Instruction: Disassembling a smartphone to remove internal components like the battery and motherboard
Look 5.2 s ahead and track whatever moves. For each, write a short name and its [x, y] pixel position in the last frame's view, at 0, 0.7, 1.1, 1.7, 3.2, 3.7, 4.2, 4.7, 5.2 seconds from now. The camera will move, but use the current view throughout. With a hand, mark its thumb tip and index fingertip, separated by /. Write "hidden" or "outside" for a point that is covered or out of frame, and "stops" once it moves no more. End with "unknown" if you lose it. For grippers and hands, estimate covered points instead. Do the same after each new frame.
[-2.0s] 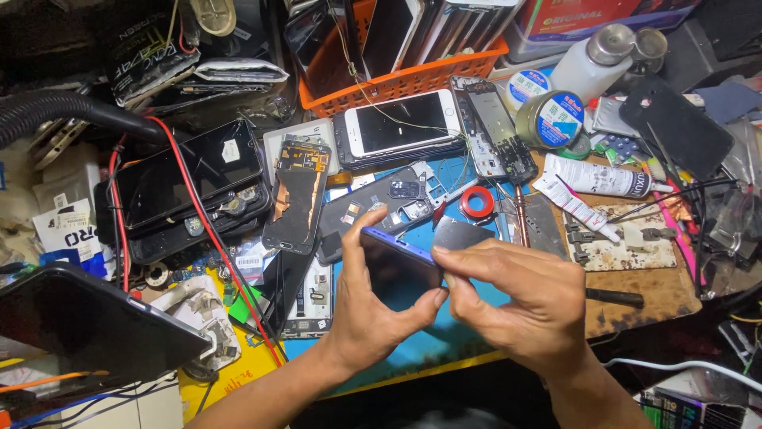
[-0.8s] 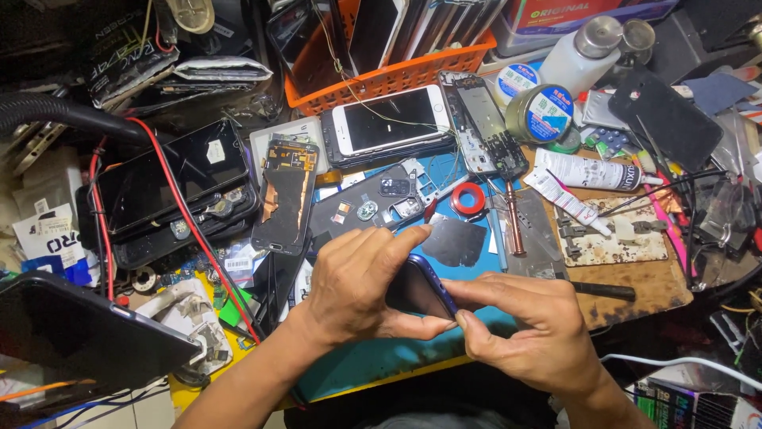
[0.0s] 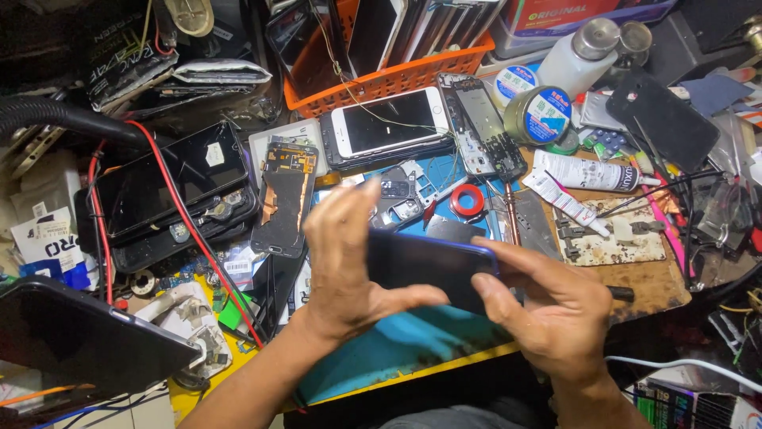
smartphone body with black screen and battery: [426, 271] [369, 241] [366, 241] [363, 242] [380, 252] [383, 248] [382, 248] [390, 250] [388, 252]
blue phone midframe: [431, 244] [371, 239] [368, 240] [377, 238] [391, 244] [395, 242] [388, 248] [395, 250] [397, 251]
left hand: [438, 301]/[373, 192] [363, 215]/[326, 174] [367, 221]/[316, 174] [399, 243]/[314, 168] [372, 231]/[338, 178] [381, 242]/[345, 185] [387, 253]/[336, 179] [401, 246]/[344, 177] [402, 250]/[346, 177]
right hand: [479, 281]/[486, 244] [431, 307]/[427, 288] [438, 300]/[431, 293] [429, 307]/[421, 289] [419, 291]/[412, 273] [417, 280]/[411, 265] [446, 361]/[444, 345] [601, 405]/[593, 413] [708, 340]/[713, 334]

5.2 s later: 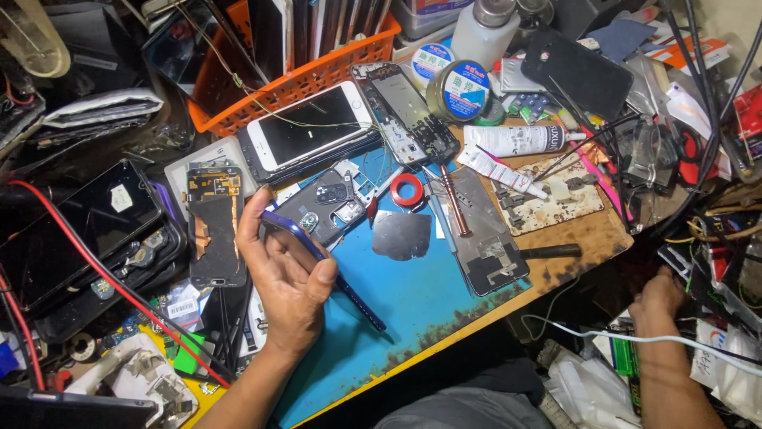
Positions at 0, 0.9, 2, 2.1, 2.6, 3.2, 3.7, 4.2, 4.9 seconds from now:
blue phone midframe: [329, 262] [321, 259] [319, 271] [319, 271] [318, 271] [319, 272] [318, 267] [324, 262] [321, 245]
left hand: [328, 262]/[261, 195] [299, 258]/[259, 194] [289, 266]/[258, 198] [289, 265]/[259, 199] [292, 267]/[262, 199] [291, 267]/[261, 198] [293, 263]/[258, 197] [316, 270]/[264, 207] [343, 294]/[285, 217]
right hand: [663, 270]/[666, 263] [656, 270]/[643, 279] [341, 294]/[342, 286] [335, 289]/[334, 281] [330, 286]/[331, 280] [323, 263]/[324, 252] [340, 288]/[333, 276] [343, 289]/[336, 282] [357, 273]/[334, 239]

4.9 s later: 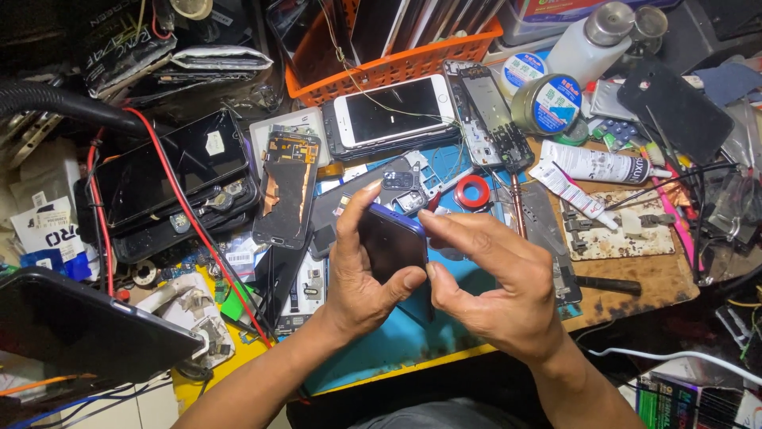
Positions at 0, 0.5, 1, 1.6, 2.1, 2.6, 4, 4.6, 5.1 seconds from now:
smartphone body with black screen and battery: [394, 250] [402, 259] [400, 260] [427, 295] [425, 306] [417, 315] [372, 251] [390, 268] [390, 270]
blue phone midframe: [405, 224] [410, 231] [404, 242] [439, 283] [433, 290] hidden [370, 242] [388, 260] [389, 261]
left hand: [416, 276]/[371, 191] [435, 285]/[376, 196] [438, 289]/[357, 191] [459, 312]/[407, 227] [461, 320]/[401, 235] [468, 340]/[407, 254] [303, 206]/[394, 178] [343, 202]/[424, 202] [349, 206]/[426, 202]
right hand: [434, 259]/[426, 219] [439, 251]/[432, 229] [446, 261]/[440, 254] [472, 308]/[445, 273] [455, 302]/[417, 271] [433, 285]/[453, 295] [370, 333]/[395, 256] [390, 259]/[377, 245] [395, 251]/[390, 246]

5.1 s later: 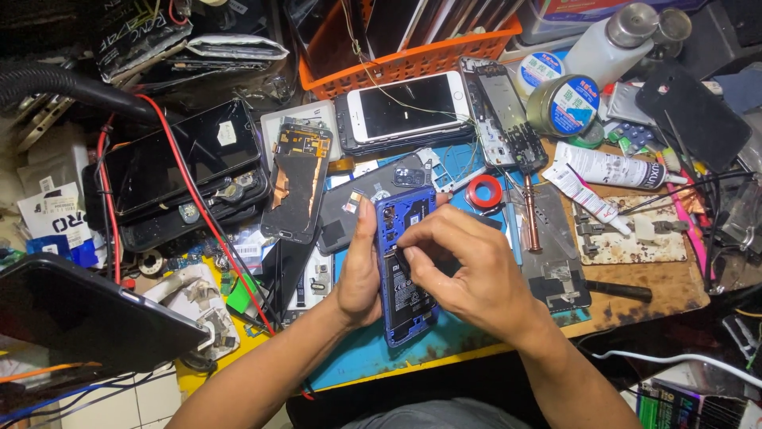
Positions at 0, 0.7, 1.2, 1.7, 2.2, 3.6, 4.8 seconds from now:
smartphone body with black screen and battery: [404, 268] [402, 262] [404, 261] [407, 265] [405, 263] [430, 246] [423, 282]
blue phone midframe: [402, 260] [401, 254] [402, 254] [406, 258] [405, 256] [445, 242] [423, 274]
left hand: [363, 202]/[441, 200] [351, 197]/[441, 204] [353, 201]/[437, 195] [358, 212]/[441, 200] [360, 208]/[445, 194] [455, 281]/[417, 185] [407, 283]/[451, 197]
right hand: [410, 250]/[405, 244] [432, 270]/[434, 245] [432, 270]/[440, 252] [432, 242]/[444, 225] [432, 240]/[443, 220] [464, 301]/[453, 231] [439, 279]/[445, 254]

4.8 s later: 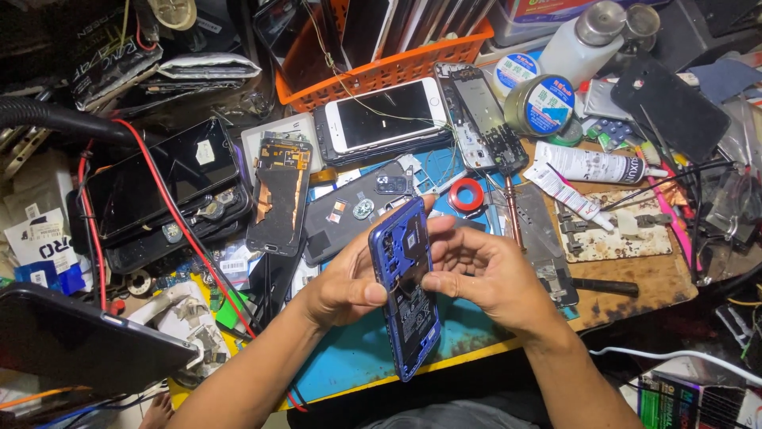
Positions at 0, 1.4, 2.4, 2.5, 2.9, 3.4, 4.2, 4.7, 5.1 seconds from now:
smartphone body with black screen and battery: [405, 290] [403, 287] [394, 256] [394, 253] [393, 257] [392, 257] [422, 267] [399, 246] [374, 236]
blue phone midframe: [405, 281] [403, 279] [394, 248] [393, 246] [395, 249] [404, 251] [448, 257] [442, 244] [443, 227]
left hand: [381, 293]/[429, 203] [382, 276]/[430, 219] [357, 218]/[422, 203] [357, 217]/[418, 199] [365, 223]/[416, 203] [406, 290]/[399, 193] [441, 328]/[421, 212] [403, 283]/[406, 191] [347, 215]/[402, 197]
right hand: [423, 285]/[428, 259] [423, 269]/[423, 246] [389, 337]/[391, 319] [390, 334]/[389, 315] [405, 339]/[408, 321] [436, 336]/[440, 283] [446, 306]/[450, 210] [469, 238]/[473, 193] [483, 195]/[491, 161]

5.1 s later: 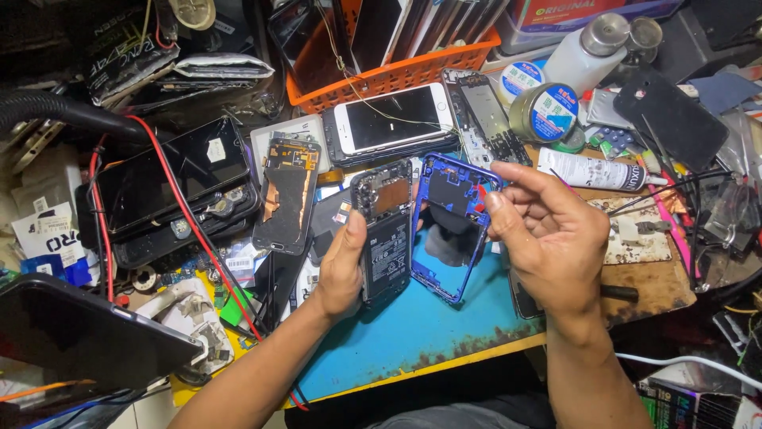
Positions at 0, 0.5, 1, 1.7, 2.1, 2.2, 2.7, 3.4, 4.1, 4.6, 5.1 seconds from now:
smartphone body with black screen and battery: [382, 236] [348, 219] [365, 228] [389, 245] [392, 250] [393, 250] [387, 249] [386, 249] [386, 249] [389, 252] [397, 250]
blue phone midframe: [451, 229] [494, 125] [443, 100] [436, 99] stops
left hand: [357, 215]/[410, 199] [299, 199]/[368, 167] [321, 204]/[377, 174] [393, 229]/[402, 233] [389, 242]/[390, 235] [384, 243]/[388, 236] [357, 217]/[407, 219] [345, 210]/[403, 202] [357, 224]/[404, 209] [360, 218]/[413, 221] [366, 238]/[367, 194]
right hand: [491, 198]/[499, 165] [567, 125]/[582, 88] [508, 113]/[526, 83] [416, 221]/[408, 216] [412, 227]/[416, 223] [413, 227]/[417, 224] [423, 215]/[423, 188] [416, 223]/[416, 172] [415, 226]/[415, 174] [419, 212]/[414, 171] [426, 202]/[414, 179]

